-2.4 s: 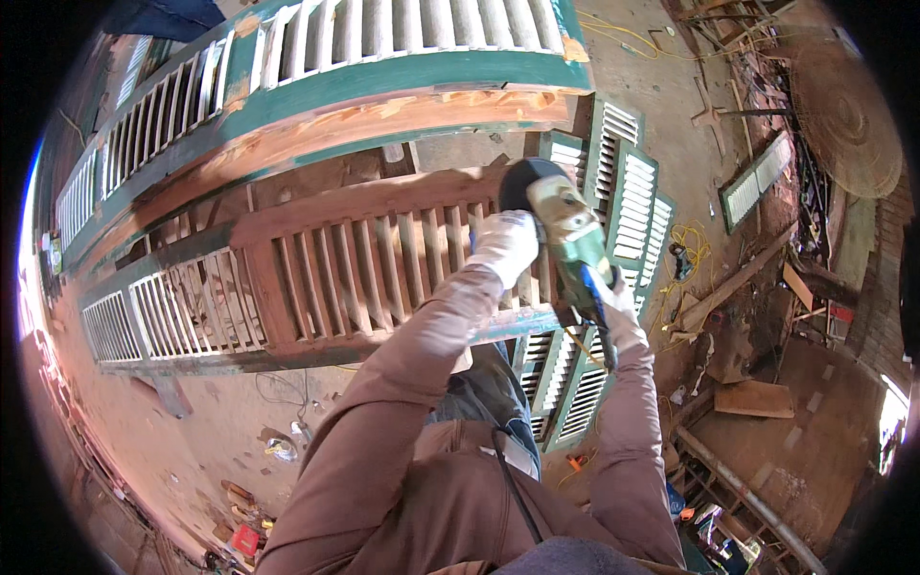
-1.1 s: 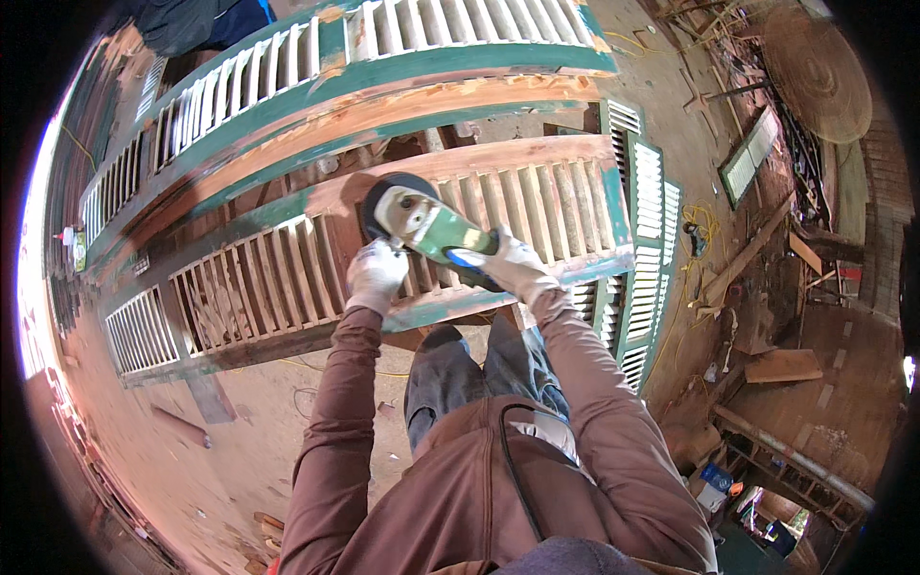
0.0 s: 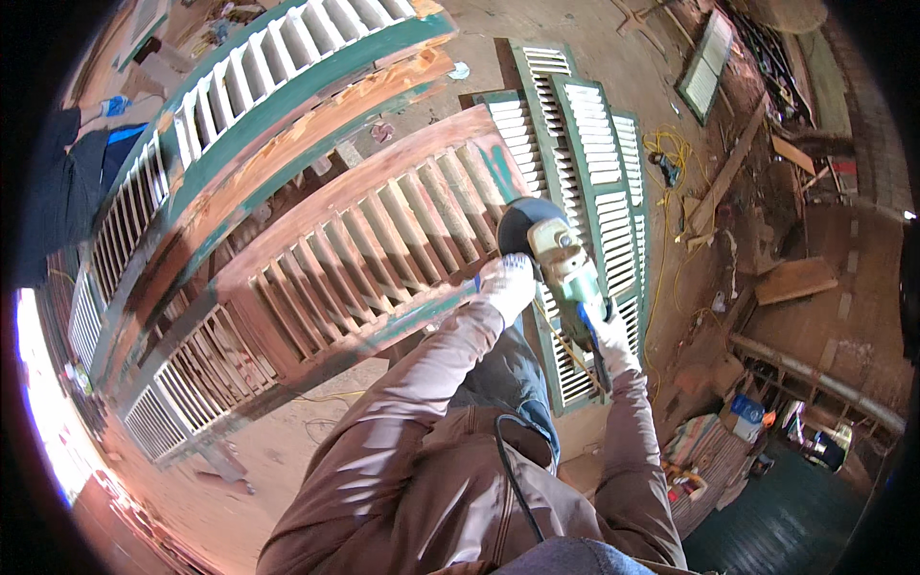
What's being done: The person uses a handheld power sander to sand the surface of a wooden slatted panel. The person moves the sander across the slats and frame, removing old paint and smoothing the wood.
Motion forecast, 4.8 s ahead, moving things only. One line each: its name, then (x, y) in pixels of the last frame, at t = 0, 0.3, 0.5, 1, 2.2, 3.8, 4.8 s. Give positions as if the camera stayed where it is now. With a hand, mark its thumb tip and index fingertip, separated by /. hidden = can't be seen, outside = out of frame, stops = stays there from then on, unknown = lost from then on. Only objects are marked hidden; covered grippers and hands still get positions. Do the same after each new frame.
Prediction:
green handheld power sander: (559, 262) (558, 215) (543, 169) (553, 165) (535, 141) (539, 145) (483, 122)
left hand: (530, 276)/(520, 272) (545, 246)/(531, 248) (547, 196)/(530, 207) (557, 202)/(544, 210) (548, 175)/(536, 184) (548, 181)/(536, 187) (477, 155)/(466, 159)
right hand: (582, 306)/(593, 294) (602, 248)/(612, 228) (596, 183)/(605, 158) (604, 170)/(602, 143) (590, 136)/(583, 118) (591, 144)/(585, 122) (541, 115)/(539, 109)

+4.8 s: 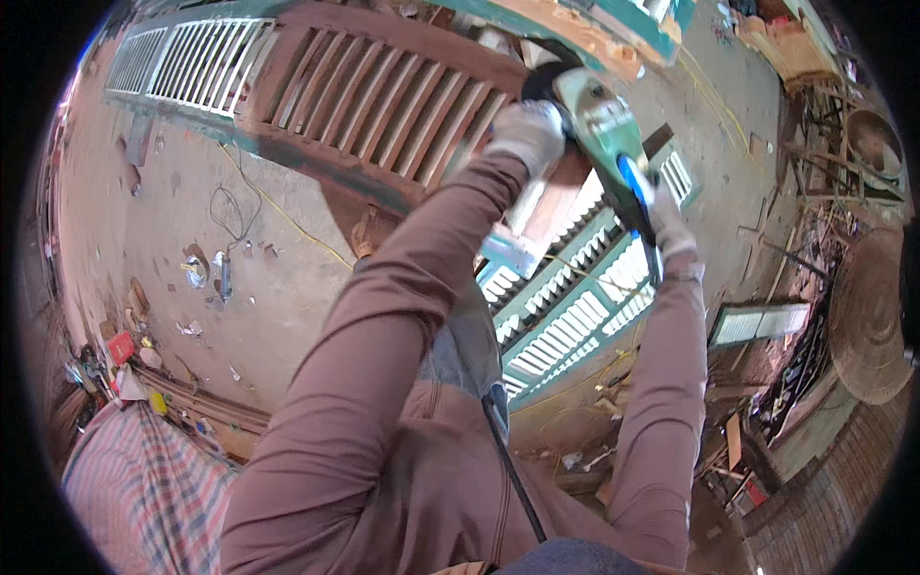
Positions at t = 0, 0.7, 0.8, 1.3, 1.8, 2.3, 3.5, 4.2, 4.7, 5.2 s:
green handheld power sander: (599, 129) (544, 253) (517, 259) (318, 163) (332, 187) (467, 263) (413, 239) (515, 291) (326, 168) (302, 165)
left hand: (569, 138)/(557, 133) (505, 271)/(493, 260) (476, 272)/(468, 263) (281, 171)/(285, 167) (296, 192)/(297, 192) (420, 248)/(419, 245) (370, 230)/(368, 225) (476, 278)/(474, 273) (286, 173)/(292, 174) (263, 176)/(269, 177)
right hand: (640, 179)/(642, 177) (558, 311)/(584, 304) (526, 314)/(561, 308) (318, 207)/(382, 197) (320, 238)/(375, 241) (458, 315)/(481, 315) (397, 294)/(442, 298) (501, 344)/(518, 341) (325, 224)/(369, 232) (299, 223)/(346, 222)

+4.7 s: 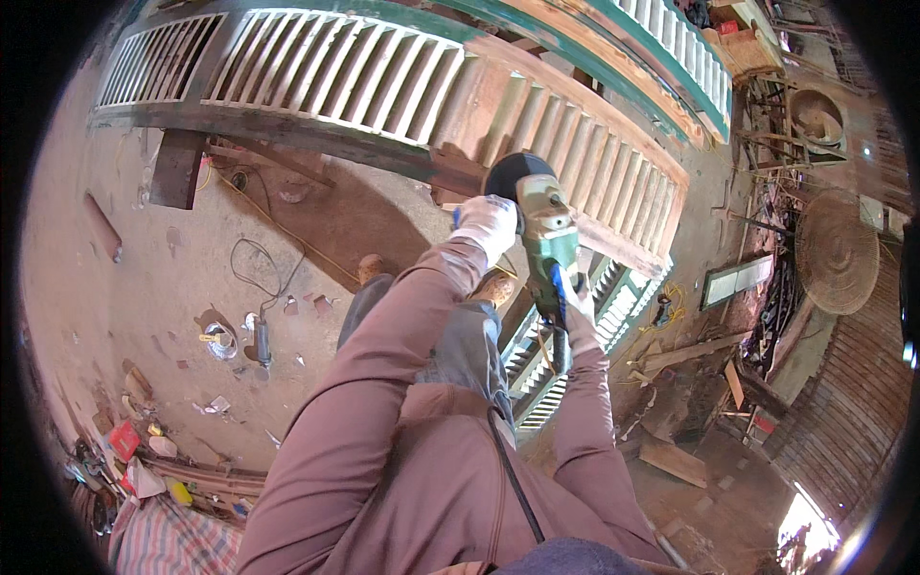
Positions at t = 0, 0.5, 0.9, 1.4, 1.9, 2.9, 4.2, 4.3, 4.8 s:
green handheld power sander: (543, 220) (515, 216) (579, 255) (632, 287) (615, 269) (597, 268) (452, 153) (468, 125) (497, 69)
left hand: (506, 224)/(500, 224) (472, 226)/(468, 226) (548, 260)/(541, 260) (612, 287)/(606, 285) (592, 266)/(587, 265) (570, 266)/(560, 262) (428, 183)/(410, 178) (445, 153)/(427, 149) (466, 94)/(466, 99)
right hand: (556, 270)/(567, 272) (531, 272)/(552, 266) (586, 303)/(601, 305) (633, 329)/(632, 326) (618, 315)/(617, 313) (602, 311)/(614, 314) (491, 199)/(517, 177) (504, 172)/(531, 155) (539, 103)/(550, 94)

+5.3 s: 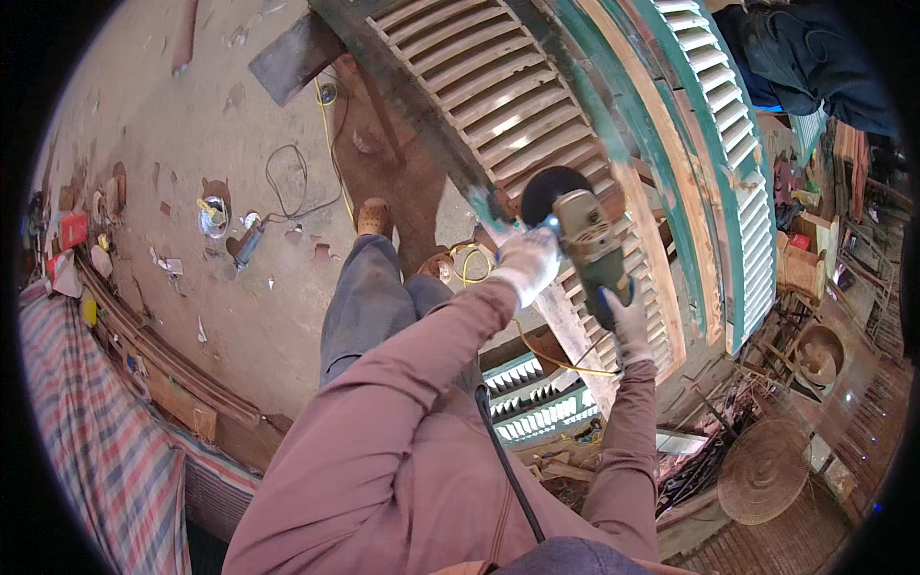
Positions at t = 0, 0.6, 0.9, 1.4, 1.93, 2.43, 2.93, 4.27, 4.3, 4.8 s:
green handheld power sander: (584, 236) (550, 227) (623, 188) (537, 203) (624, 164) (548, 165) (600, 127) (541, 115) (550, 108) (529, 94)
left hand: (558, 253)/(545, 247) (521, 255)/(504, 247) (585, 196)/(580, 196) (507, 232)/(490, 226) (590, 170)/(583, 169) (520, 194)/(503, 192) (568, 141)/(560, 139) (510, 148)/(493, 148) (523, 140)/(507, 140) (495, 120)/(487, 120)
right hand: (603, 292)/(622, 274) (574, 286)/(599, 264) (637, 238)/(649, 230) (574, 260)/(596, 233) (644, 212)/(653, 207) (585, 216)/(605, 190) (632, 182)/(646, 173) (580, 160)/(602, 141) (592, 154)/(612, 137) (575, 140)/(590, 128)

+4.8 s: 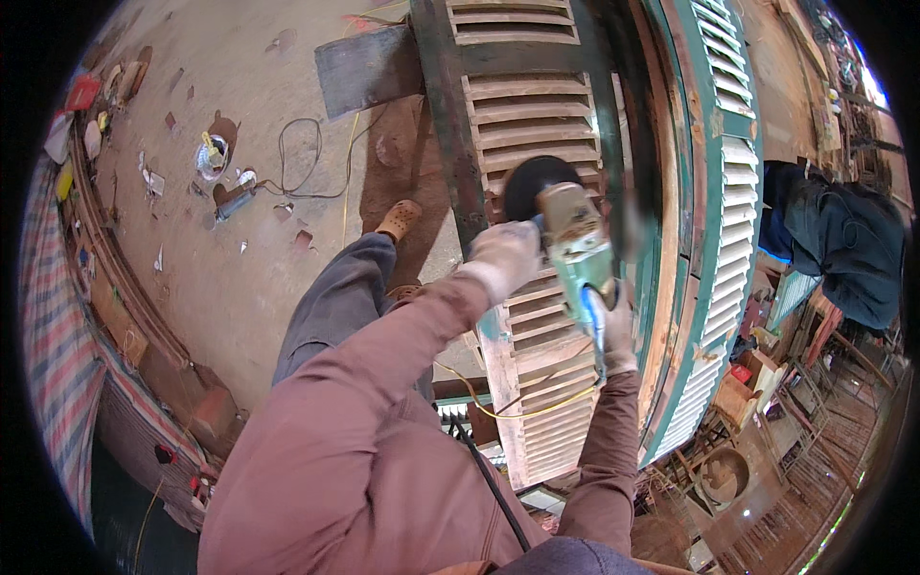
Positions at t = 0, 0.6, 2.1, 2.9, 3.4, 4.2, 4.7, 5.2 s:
green handheld power sander: (571, 231) (633, 234) (564, 200) (531, 166) (626, 168) (607, 135) (551, 103) (585, 98)
left hand: (532, 252)/(523, 242) (601, 240)/(598, 235) (525, 226)/(513, 223) (492, 191)/(480, 187) (595, 178)/(589, 179) (572, 142)/(563, 145) (504, 116)/(498, 118) (546, 109)/(538, 112)
right hand: (588, 292)/(605, 277) (638, 292)/(639, 286) (588, 263)/(614, 242) (565, 226)/(590, 208) (646, 231)/(654, 227) (628, 192)/(644, 188) (583, 160)/(606, 153) (618, 163)/(634, 156)

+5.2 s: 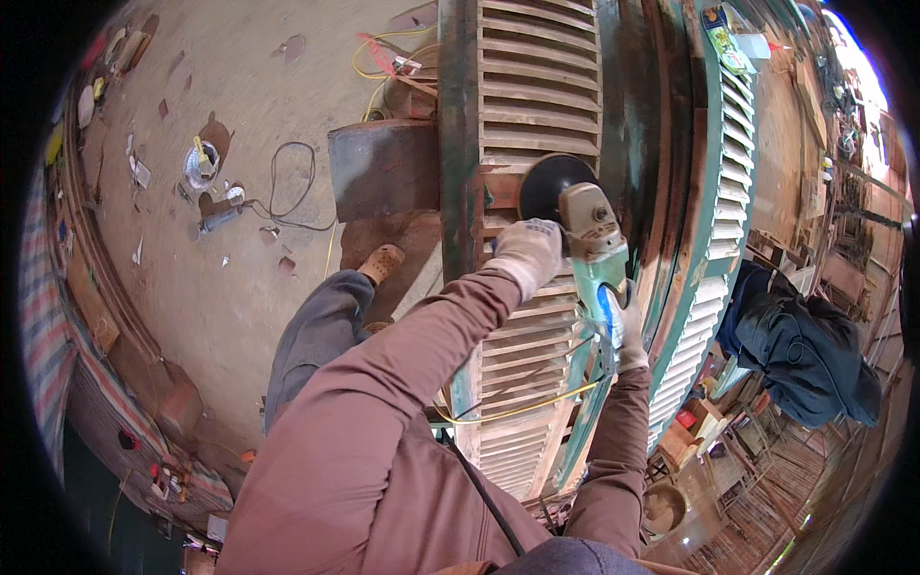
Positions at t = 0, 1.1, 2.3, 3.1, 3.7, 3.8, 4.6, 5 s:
green handheld power sander: (589, 230) (555, 216) (550, 205) (541, 172) (625, 247) (605, 252) (536, 167) (603, 175)
left hand: (553, 252)/(544, 246) (510, 235)/(503, 230) (505, 226)/(495, 218) (500, 196)/(489, 191) (599, 243)/(595, 237) (580, 256)/(574, 246) (501, 175)/(482, 164) (561, 156)/(555, 155)
right hand: (602, 291)/(617, 278) (569, 279)/(596, 267) (568, 264)/(589, 251) (569, 234)/(593, 221) (615, 310)/(624, 292) (593, 314)/(605, 296) (552, 227)/(580, 227) (598, 231)/(608, 236)

